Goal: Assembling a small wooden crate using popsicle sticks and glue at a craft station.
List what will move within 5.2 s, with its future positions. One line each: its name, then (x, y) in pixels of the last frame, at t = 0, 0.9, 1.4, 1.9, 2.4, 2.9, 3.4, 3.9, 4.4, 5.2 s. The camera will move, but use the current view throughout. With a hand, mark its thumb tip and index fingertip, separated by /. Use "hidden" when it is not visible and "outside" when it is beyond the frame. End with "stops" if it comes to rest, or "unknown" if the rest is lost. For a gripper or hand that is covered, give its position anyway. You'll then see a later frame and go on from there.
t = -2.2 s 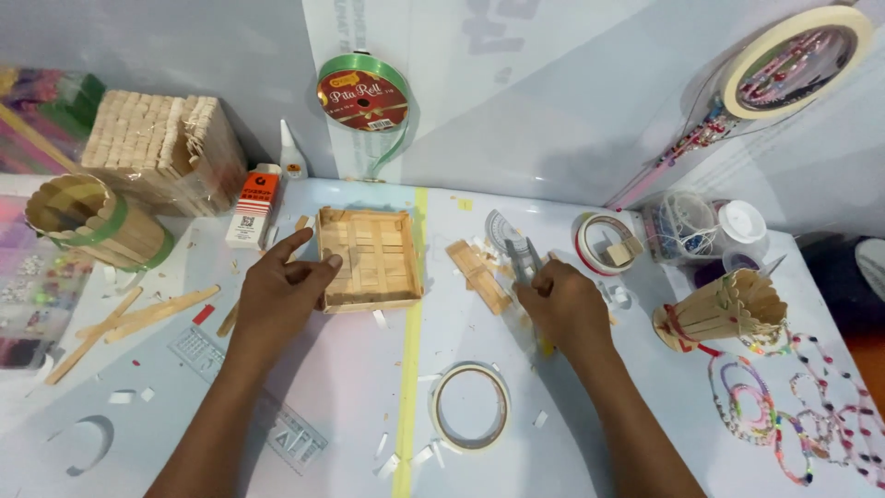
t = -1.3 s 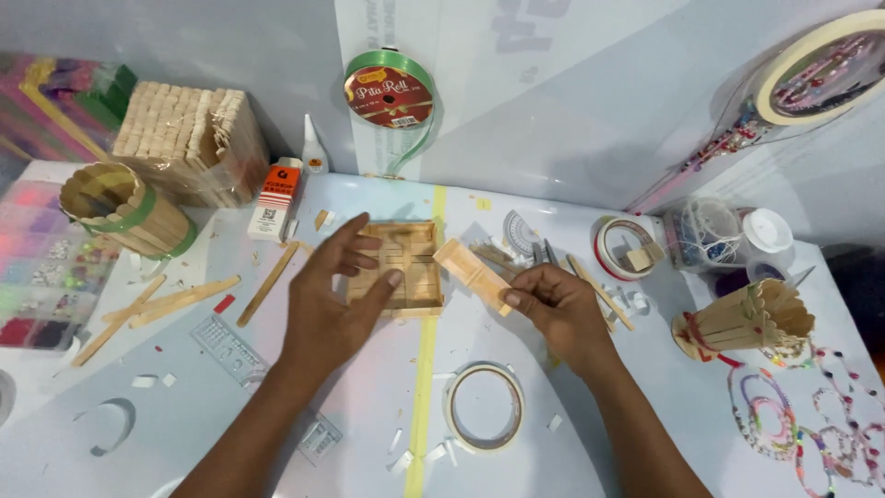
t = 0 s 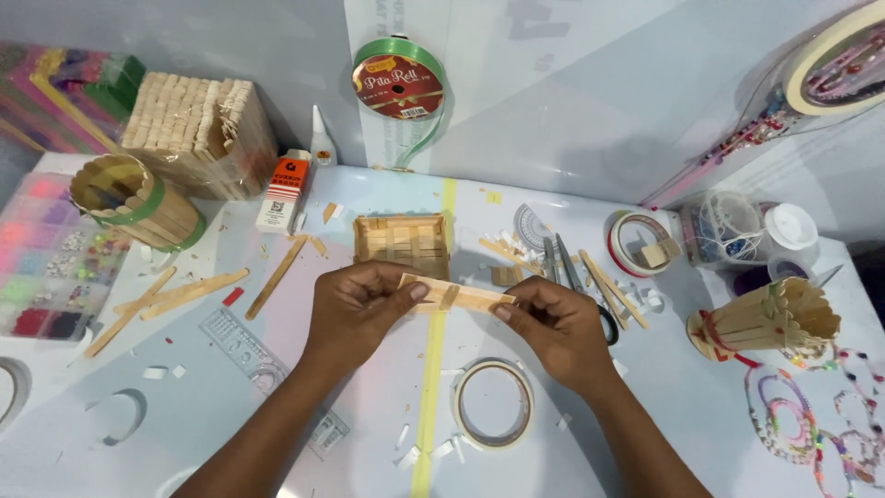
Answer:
popsicle stick panel: (454, 295) (467, 303) (469, 309) (471, 309) (471, 305) (435, 304) (429, 302) (430, 297) (432, 291) (452, 295)
left hand: (424, 290)/(422, 277) (418, 300)/(421, 302) (429, 311)/(428, 308) (427, 305)/(426, 302) (439, 308)/(438, 286) (439, 301)/(441, 302) (435, 303)/(440, 302) (433, 297)/(396, 328) (430, 290)/(401, 323) (424, 287)/(434, 301)
right hand: (503, 310)/(501, 308) (520, 310)/(514, 304) (519, 308)/(511, 305) (510, 313)/(503, 311) (511, 306)/(505, 308) (465, 330)/(474, 337) (454, 333)/(458, 342) (451, 335)/(466, 352) (448, 329)/(469, 350) (469, 290)/(463, 303)

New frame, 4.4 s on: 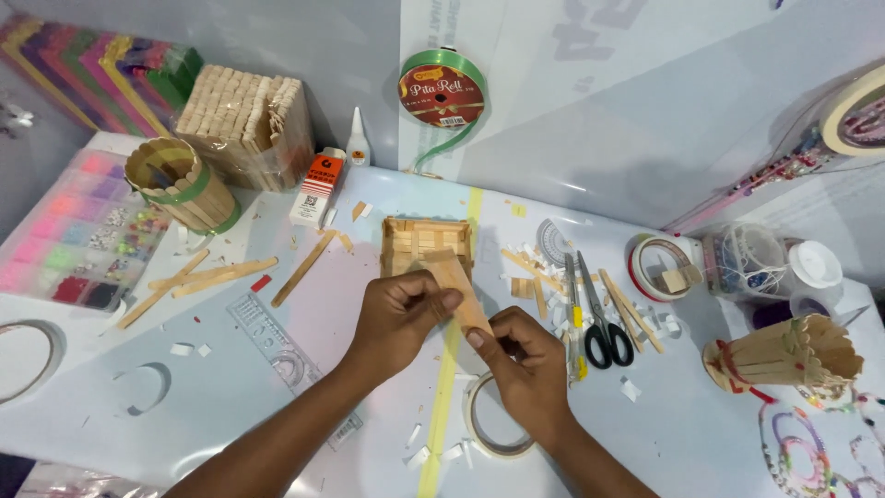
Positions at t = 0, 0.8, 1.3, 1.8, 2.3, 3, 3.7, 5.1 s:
popsicle stick panel: (459, 295) (477, 300) (490, 289) (493, 287) (494, 286) (496, 282) (494, 278) (291, 160)
small white glue bottle: (358, 142) (358, 142) (358, 142) (358, 142) (358, 142) (358, 142) (358, 142) (356, 116)
left hand: (458, 293)/(427, 322) (453, 290)/(461, 304) (461, 312)/(467, 313) (463, 311)/(478, 292) (462, 311)/(479, 297) (469, 312)/(474, 284) (461, 300)/(467, 276) (253, 194)/(229, 155)
right hand: (473, 332)/(491, 355) (496, 296)/(488, 309) (506, 287)/(499, 297) (509, 286)/(500, 293) (511, 285)/(501, 289) (513, 286)/(503, 286) (505, 289)/(497, 290) (361, 159)/(371, 152)

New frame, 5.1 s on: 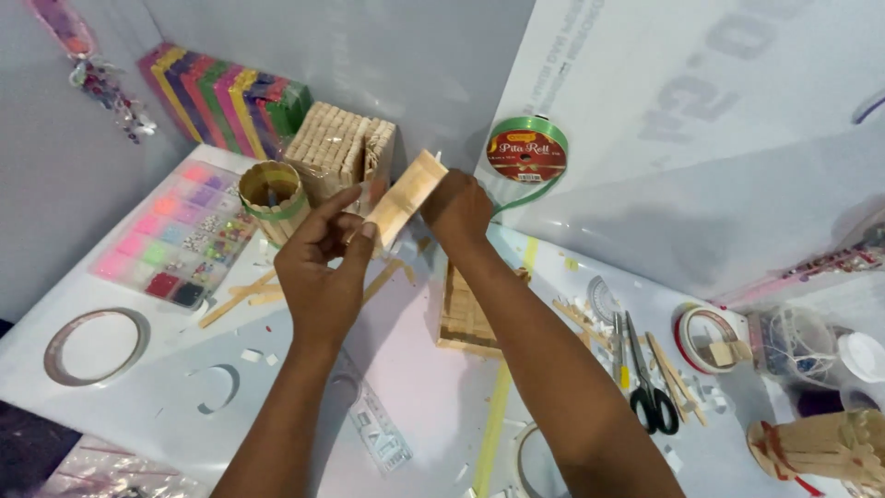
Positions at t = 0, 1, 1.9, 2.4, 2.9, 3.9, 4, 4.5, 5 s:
popsicle stick panel: (405, 201) (430, 224) (411, 217) (412, 214) (462, 252) (542, 398) (547, 399) (553, 400) (560, 402)
small white glue bottle: (440, 160) (440, 174) (438, 174) (471, 209) (548, 294) (653, 376) (648, 383) (616, 387) (625, 389)
small white glue cap: (438, 156) (443, 168) (440, 169) (477, 202) (581, 286) (678, 377) (674, 383) (623, 385) (628, 367)
left hand: (367, 226)/(355, 190) (383, 237)/(400, 218) (373, 235)/(372, 197) (377, 235)/(380, 207) (424, 260)/(440, 242) (513, 388)/(514, 375) (517, 376)/(522, 366) (593, 391)/(603, 373) (601, 365)/(619, 370)
right hand: (436, 199)/(444, 193) (430, 173)/(436, 189) (424, 181)/(432, 196) (461, 211)/(468, 223) (556, 287)/(562, 313) (626, 374)/(627, 377) (621, 383)/(619, 377) (572, 400)/(572, 390) (589, 396)/(569, 352)

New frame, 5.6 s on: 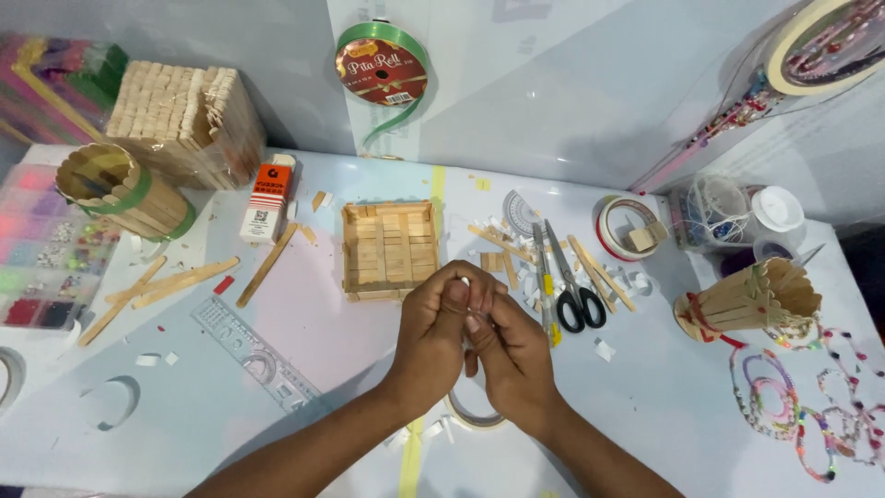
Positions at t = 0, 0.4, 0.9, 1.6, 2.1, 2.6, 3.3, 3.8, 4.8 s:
popsicle stick panel: (449, 329) (449, 329) (449, 329) (455, 328) (460, 327) (462, 303) (464, 285) (452, 286) (456, 299)
small white glue bottle: (469, 307) (466, 313) (496, 289) (515, 287) (516, 294) (525, 301) (511, 294) (508, 289) (506, 288)
left hand: (465, 275)/(482, 310) (454, 277)/(472, 314) (411, 292)/(408, 303) (416, 347)/(406, 330) (423, 342)/(413, 323) (423, 303)/(437, 288) (461, 284)/(455, 291) (450, 292)/(448, 277) (444, 297)/(443, 269)
right hand: (471, 317)/(454, 316) (470, 316)/(461, 331) (490, 304)/(480, 275) (507, 305)/(495, 277) (511, 314)/(495, 271) (502, 307)/(493, 294) (481, 296)/(479, 300) (501, 300)/(486, 261) (518, 291)/(504, 277)

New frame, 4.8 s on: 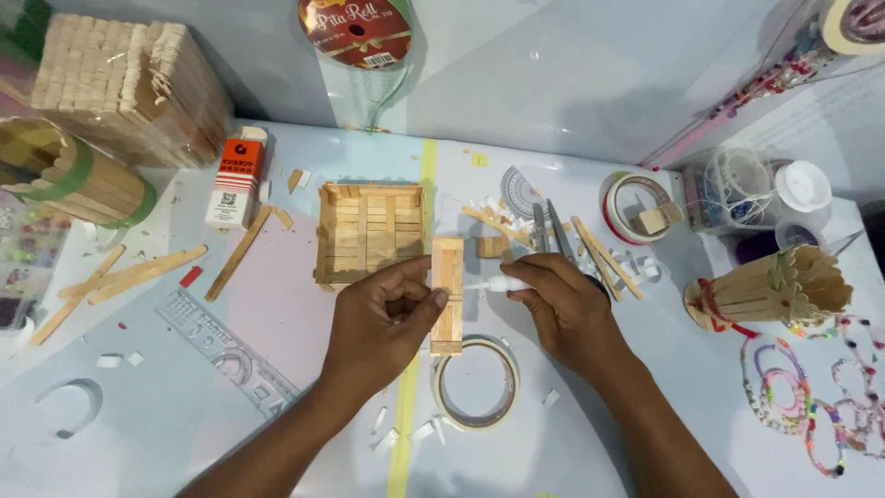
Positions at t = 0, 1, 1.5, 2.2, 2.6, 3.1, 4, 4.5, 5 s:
popsicle stick panel: (447, 296) (447, 299) (448, 298) (451, 295) (464, 303) (465, 305) (464, 306) stops
small white glue bottle: (503, 284) (504, 288) (504, 287) (521, 280) (528, 295) (518, 307) stops
left hand: (434, 295)/(433, 262) (434, 296)/(433, 260) (436, 298)/(433, 262) (439, 298)/(435, 263) (456, 308)/(449, 278) (455, 310)/(451, 279) (455, 312)/(450, 282) (458, 315)/(454, 283) (459, 318)/(457, 283)
right hand: (516, 287)/(501, 271) (515, 288)/(500, 270) (516, 290)/(502, 273) (516, 294)/(512, 270) (512, 304)/(500, 291) (501, 316)/(479, 292) (498, 316)/(477, 294) (501, 317)/(480, 301) (499, 318)/(481, 302)

